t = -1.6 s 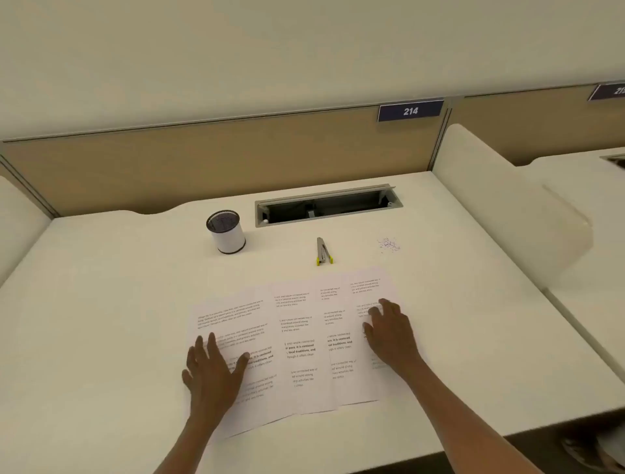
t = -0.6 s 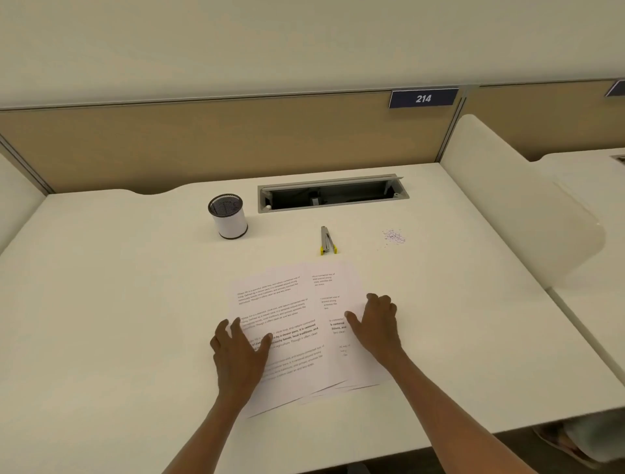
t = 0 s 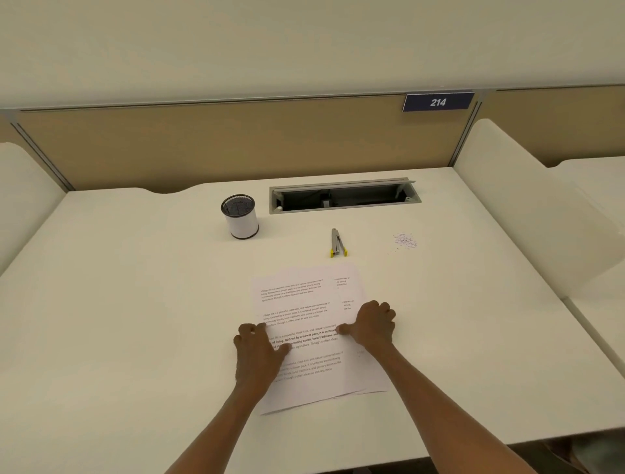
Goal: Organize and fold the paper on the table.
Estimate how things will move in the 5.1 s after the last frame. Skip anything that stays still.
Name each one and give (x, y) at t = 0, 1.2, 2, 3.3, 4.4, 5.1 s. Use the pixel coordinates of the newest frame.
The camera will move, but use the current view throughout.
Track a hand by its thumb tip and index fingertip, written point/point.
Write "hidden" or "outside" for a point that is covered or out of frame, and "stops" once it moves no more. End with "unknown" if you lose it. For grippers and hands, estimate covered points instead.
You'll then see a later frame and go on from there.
stack of printed white paper sheets: (314, 334) (280, 268) (283, 267) (297, 283) (268, 242) (296, 262)
left hand: (289, 344)/(264, 328) (257, 281)/(250, 268) (265, 286)/(253, 267) (274, 293)/(264, 279) (271, 268)/(258, 262) (230, 251)/(194, 252)
right hand: (336, 328)/(370, 313) (321, 273)/(327, 259) (326, 275)/(331, 261) (323, 287)/(328, 270) (324, 270)/(333, 258) (345, 256)/(347, 246)

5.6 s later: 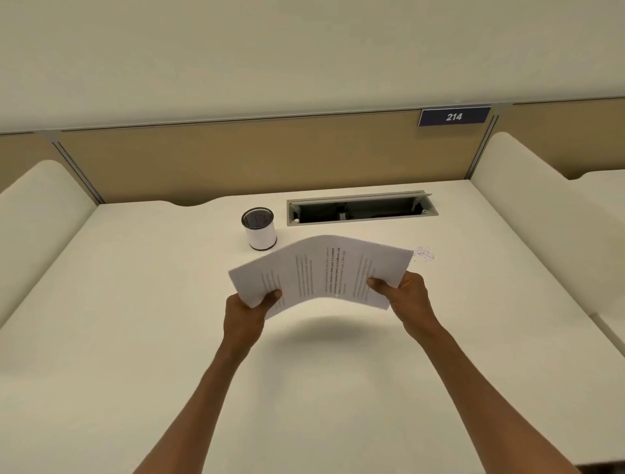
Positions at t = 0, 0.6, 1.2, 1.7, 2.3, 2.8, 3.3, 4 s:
stack of printed white paper sheets: (320, 272) (318, 298) (314, 294) (312, 275) (338, 283) (322, 291) (317, 271) (315, 291)
left hand: (277, 292)/(269, 287) (280, 320)/(271, 310) (284, 320)/(277, 308) (300, 319)/(285, 305) (296, 305)/(257, 310) (306, 284)/(290, 262) (286, 279)/(284, 275) (293, 306)/(289, 301)
right hand: (370, 281)/(372, 270) (360, 310)/(364, 297) (374, 288)/(389, 275) (360, 278)/(362, 281) (367, 282)/(368, 274) (353, 285)/(352, 276) (347, 271)/(345, 262) (342, 304)/(341, 295)

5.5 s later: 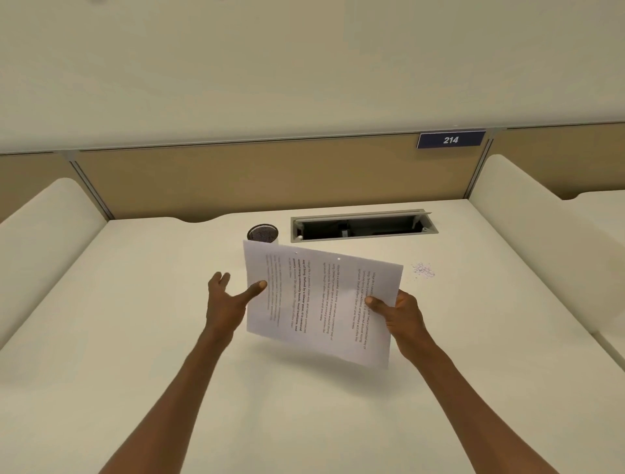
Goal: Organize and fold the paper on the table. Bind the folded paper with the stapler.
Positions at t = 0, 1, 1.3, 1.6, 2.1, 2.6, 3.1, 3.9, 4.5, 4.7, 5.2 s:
stack of printed white paper sheets: (320, 303) (323, 305) (322, 303) (313, 312) (317, 322) (323, 323) (327, 325) (327, 336) (329, 331) stops
small grey and yellow stapler: hidden (355, 261) (355, 261) (355, 261) (355, 261) (355, 261) (355, 261) (355, 261) (349, 244) (345, 236) (330, 251)
left hand: (263, 279)/(220, 271) (290, 328)/(279, 320) (287, 328)/(276, 319) (285, 334)/(273, 323) (294, 351)/(284, 341) (292, 281)/(287, 272) (301, 268)/(304, 265) (299, 281)/(305, 280) (301, 276)/(306, 275) (303, 273)/(307, 273) (309, 270)/(313, 271)
right hand: (367, 299)/(368, 290) (365, 323)/(368, 309) (367, 318)/(370, 305) (365, 311)/(368, 298) (359, 277)/(360, 278) (347, 274)/(347, 274) (345, 275)/(341, 275) (368, 265)/(346, 265) (349, 256)/(354, 248) (345, 249)/(343, 239) (326, 262)/(325, 258)

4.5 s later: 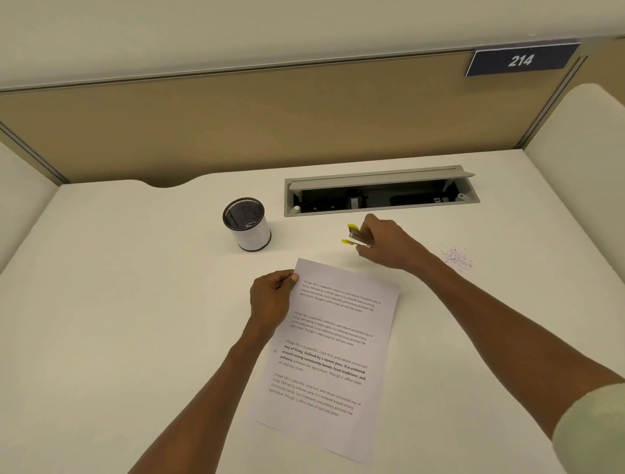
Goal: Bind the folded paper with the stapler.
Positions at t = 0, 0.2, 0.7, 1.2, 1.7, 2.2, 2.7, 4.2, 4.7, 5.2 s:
stack of printed white paper sheets: (329, 352) (330, 352) (331, 352) (331, 351) (330, 345) (329, 346) (333, 343) (305, 347) (306, 351) (322, 353)
small grey and yellow stapler: (359, 237) (354, 229) (331, 256) (328, 260) (330, 259) (328, 260) (331, 260) (360, 248) stops
left hand: (293, 276)/(301, 274) (296, 274)/(302, 273) (304, 271)/(309, 271) (309, 269)/(314, 266) (304, 268)/(310, 262) (304, 266)/(308, 261) (309, 267)/(314, 263) (270, 268)/(278, 273) (258, 276)/(265, 272) (261, 281)/(263, 278)
right hand: (359, 247)/(366, 236) (353, 239)/(352, 224) (326, 264)/(326, 254) (319, 266)/(316, 259) (318, 264)/(316, 257) (317, 263)/(315, 257) (320, 263)/(316, 257) (357, 250)/(371, 253) (338, 278)/(344, 256) (342, 272)/(345, 253)

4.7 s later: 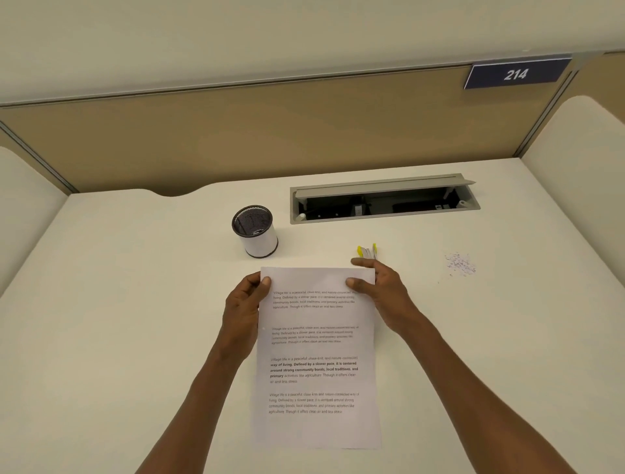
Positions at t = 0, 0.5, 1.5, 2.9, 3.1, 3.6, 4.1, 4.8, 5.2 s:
stack of printed white paper sheets: (316, 354) (333, 356) (340, 351) (346, 349) (347, 345) (355, 359) (357, 356) (357, 355) (335, 325)
left hand: (269, 281)/(276, 277) (275, 285)/(274, 282) (275, 286)/(278, 290) (280, 275)/(281, 278) (275, 273)/(281, 276) (268, 269)/(284, 270) (267, 261)/(273, 276) (261, 257)/(278, 261) (284, 253)/(296, 275)
right hand: (346, 282)/(352, 262) (350, 276)/(353, 258) (351, 272)/(354, 259) (364, 260)/(366, 244) (370, 255)/(374, 239) (383, 259)/(388, 237) (400, 255)/(405, 232) (407, 247)/(413, 222) (397, 241)/(428, 198)

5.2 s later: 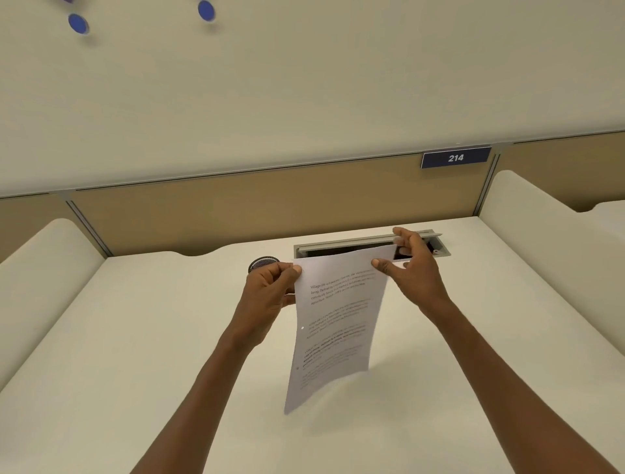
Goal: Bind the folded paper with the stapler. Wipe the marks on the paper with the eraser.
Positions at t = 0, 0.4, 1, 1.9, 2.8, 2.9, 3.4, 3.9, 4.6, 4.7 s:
stack of printed white paper sheets: (334, 323) (353, 339) (340, 310) (327, 310) (321, 379) (323, 381) (323, 389) stops
small grey and yellow stapler: (361, 298) (361, 298) (361, 298) (361, 298) (361, 298) (361, 298) (361, 298) (362, 300) (364, 318) (365, 322)
left hand: (296, 268)/(305, 282) (318, 259)/(321, 268) (291, 257)/(290, 259) (280, 273)/(281, 276) (294, 364)/(290, 367) (294, 367)/(291, 372) (304, 355)/(289, 337) (350, 343)/(342, 323) stops
right hand: (374, 261)/(392, 233) (318, 282)/(323, 262) (363, 240)/(353, 234) (367, 247)/(358, 242) (360, 344)/(357, 330) (362, 347)/(359, 334) (377, 329)/(376, 337) (377, 308)/(357, 303) (359, 320)/(362, 313) (361, 322)/(360, 318)

